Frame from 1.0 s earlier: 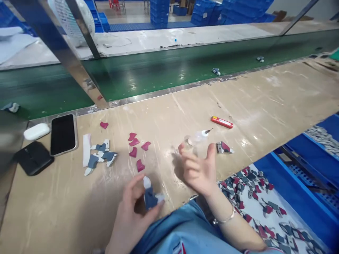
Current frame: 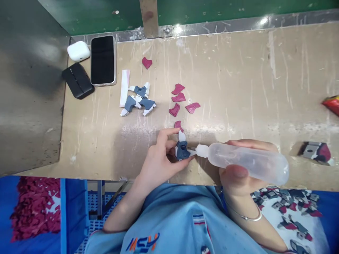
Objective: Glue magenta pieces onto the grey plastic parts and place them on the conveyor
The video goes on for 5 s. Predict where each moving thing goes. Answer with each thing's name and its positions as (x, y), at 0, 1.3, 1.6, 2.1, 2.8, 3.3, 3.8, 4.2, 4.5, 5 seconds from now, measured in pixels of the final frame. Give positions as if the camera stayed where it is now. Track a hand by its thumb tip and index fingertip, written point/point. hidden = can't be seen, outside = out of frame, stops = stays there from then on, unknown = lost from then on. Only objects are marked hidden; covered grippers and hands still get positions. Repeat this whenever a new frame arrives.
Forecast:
clear glue bottle: (245, 162) (252, 170) (251, 169) (256, 168) (263, 166) (262, 162) (296, 120) stops
grey and white plastic part: (182, 148) (184, 150) (184, 149) (183, 149) (184, 150) (183, 150) (194, 152) (177, 150) stops
magenta plastic piece: (192, 107) (192, 107) (192, 107) (192, 107) (192, 107) (192, 107) (192, 107) (187, 109) (190, 137) (178, 150)
left hand: (191, 158)/(179, 132) (190, 160)/(182, 133) (185, 162)/(182, 131) (189, 160)/(180, 133) (190, 160)/(181, 133) (188, 160)/(180, 133) (201, 160)/(195, 134) (186, 157)/(172, 132) (184, 155)/(171, 131) (180, 159)/(173, 132)
right hand: (220, 167)/(222, 146) (232, 177)/(224, 148) (238, 176)/(222, 152) unknown

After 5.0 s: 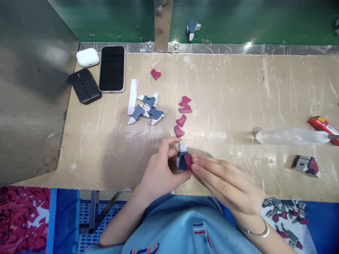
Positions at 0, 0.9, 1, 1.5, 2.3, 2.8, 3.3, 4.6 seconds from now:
grey and white plastic part: (182, 159) (191, 114) (191, 114) (192, 119) (185, 155) (184, 155) (184, 156) (197, 160)
magenta plastic piece: (188, 162) (207, 130) (207, 130) (214, 138) (209, 157) (190, 158) (187, 157) (194, 160)
left hand: (187, 169)/(179, 142) (157, 160)/(160, 157) (158, 157)/(164, 151) (183, 115)/(201, 106) (186, 168)/(187, 141) (181, 161)/(187, 143) (179, 161)/(186, 143) (199, 165)/(201, 138)
right hand: (198, 171)/(188, 163) (216, 147)/(213, 140) (212, 140)/(211, 129) (210, 140)/(205, 134) (214, 162)/(209, 161) (194, 171)/(188, 163) (192, 167)/(182, 166) (196, 173)/(214, 175)

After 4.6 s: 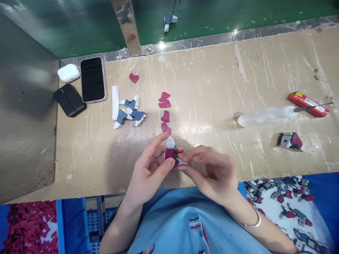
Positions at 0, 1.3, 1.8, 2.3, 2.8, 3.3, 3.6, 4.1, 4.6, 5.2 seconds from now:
grey and white plastic part: (173, 153) (173, 150) (182, 155) (194, 149) (198, 165) (202, 168) (206, 169) (214, 167) hidden (333, 138)
magenta plastic piece: (169, 154) (171, 153) (182, 161) (190, 149) (195, 158) (197, 160) (194, 162) hidden hidden (319, 133)
left hand: (177, 157)/(173, 132) (176, 155)/(177, 141) (181, 157)/(180, 151) (194, 173)/(187, 140) (191, 172)/(192, 159) (193, 171)/(190, 168) (207, 182)/(187, 159) (216, 174)/(171, 165) (285, 163)/(239, 150) (204, 48)/(200, 25)
right hand: (178, 165)/(185, 164) (177, 161)/(186, 139) (178, 159)/(178, 153) (197, 143)/(188, 147) (195, 171)/(191, 160) (200, 179)/(194, 163) (204, 184)/(197, 168) (213, 176)/(202, 164) (295, 170)/(285, 148) (312, 151)/(322, 144)

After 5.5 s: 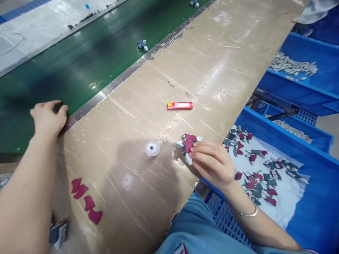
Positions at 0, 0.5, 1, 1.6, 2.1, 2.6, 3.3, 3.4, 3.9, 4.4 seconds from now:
clear glue bottle: (153, 148) (153, 148) (153, 148) (153, 148) (153, 148) (153, 148) (143, 232) (132, 238) (127, 250) outside
grey and white plastic part: (187, 148) (191, 133) (199, 136) stops
grey and white plastic part: (57, 108) (19, 204) (24, 237) outside outside stops
grey and white plastic part: (142, 46) (142, 46) (142, 46) (142, 46) (112, 70) outside outside outside outside outside
magenta plastic piece: (188, 145) (190, 133) hidden hidden hidden (201, 136) stops
left hand: (71, 106)/(67, 104) (41, 187)/(53, 180) (82, 244)/(76, 226) outside outside outside/(138, 246) (128, 236)/(106, 219) (128, 237)/(105, 220) stops
right hand: (191, 156)/(186, 158) (179, 146)/(180, 130) (187, 164)/(178, 155) (142, 86)/(140, 87) (99, 79)/(109, 82) outside/(116, 219) outside/(126, 216) outside/(122, 229) outside/(114, 233) outside/(105, 245)

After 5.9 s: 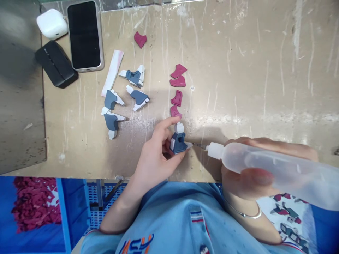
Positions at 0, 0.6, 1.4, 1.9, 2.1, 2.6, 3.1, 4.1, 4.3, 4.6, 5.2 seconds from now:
clear glue bottle: (278, 171) (271, 167) (306, 110) stops
grey and white plastic part: (180, 140) (180, 142) (163, 143) (167, 142) (166, 143) (168, 143) (165, 144) (170, 147) (171, 146) (173, 142) (182, 145)
magenta plastic piece: (175, 111) (175, 111) (172, 117) (174, 110) (169, 131) (165, 148) (166, 146) (163, 150) (164, 148) (169, 143) (180, 153)
left hand: (185, 150)/(180, 120) (186, 150)/(181, 121) (175, 149)/(161, 122) (178, 151)/(165, 121) (178, 150)/(165, 122) (171, 155)/(166, 126) (172, 155)/(164, 127) (176, 156)/(164, 125) (174, 155)/(166, 124) (175, 145)/(169, 135) (180, 150)/(179, 141)
right hand: (244, 165)/(225, 147) (286, 201)/(251, 173) (178, 119)/(167, 114) (177, 117)/(174, 120) (187, 148)/(169, 141) (182, 172)/(167, 162) (185, 171)/(166, 162) (173, 161)/(178, 157) (173, 157)/(179, 157) (175, 157)/(184, 146) (180, 148)/(181, 143)

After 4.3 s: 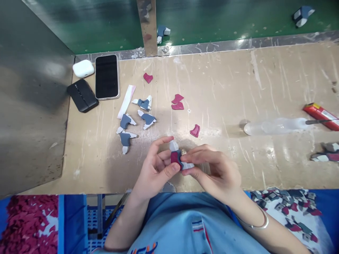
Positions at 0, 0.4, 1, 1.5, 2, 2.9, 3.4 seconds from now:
grey and white plastic part: (179, 157) (180, 153) (187, 156) (194, 164) (200, 182) (221, 179) (319, 153)
magenta plastic piece: (175, 158) (178, 154) (186, 161) (191, 161) (196, 174) (277, 166) (320, 162)
left hand: (183, 163)/(173, 139) (182, 156)/(175, 148) (186, 160)/(185, 153) (189, 172)/(197, 168) (205, 191)/(193, 179) (226, 191)/(187, 177) (239, 88)/(233, 67)
right hand: (180, 167)/(186, 165) (182, 166)/(189, 156) (185, 158)/(186, 154) (197, 155)/(190, 161) (201, 185)/(199, 179) (218, 190)/(216, 175) (302, 153)/(331, 151)

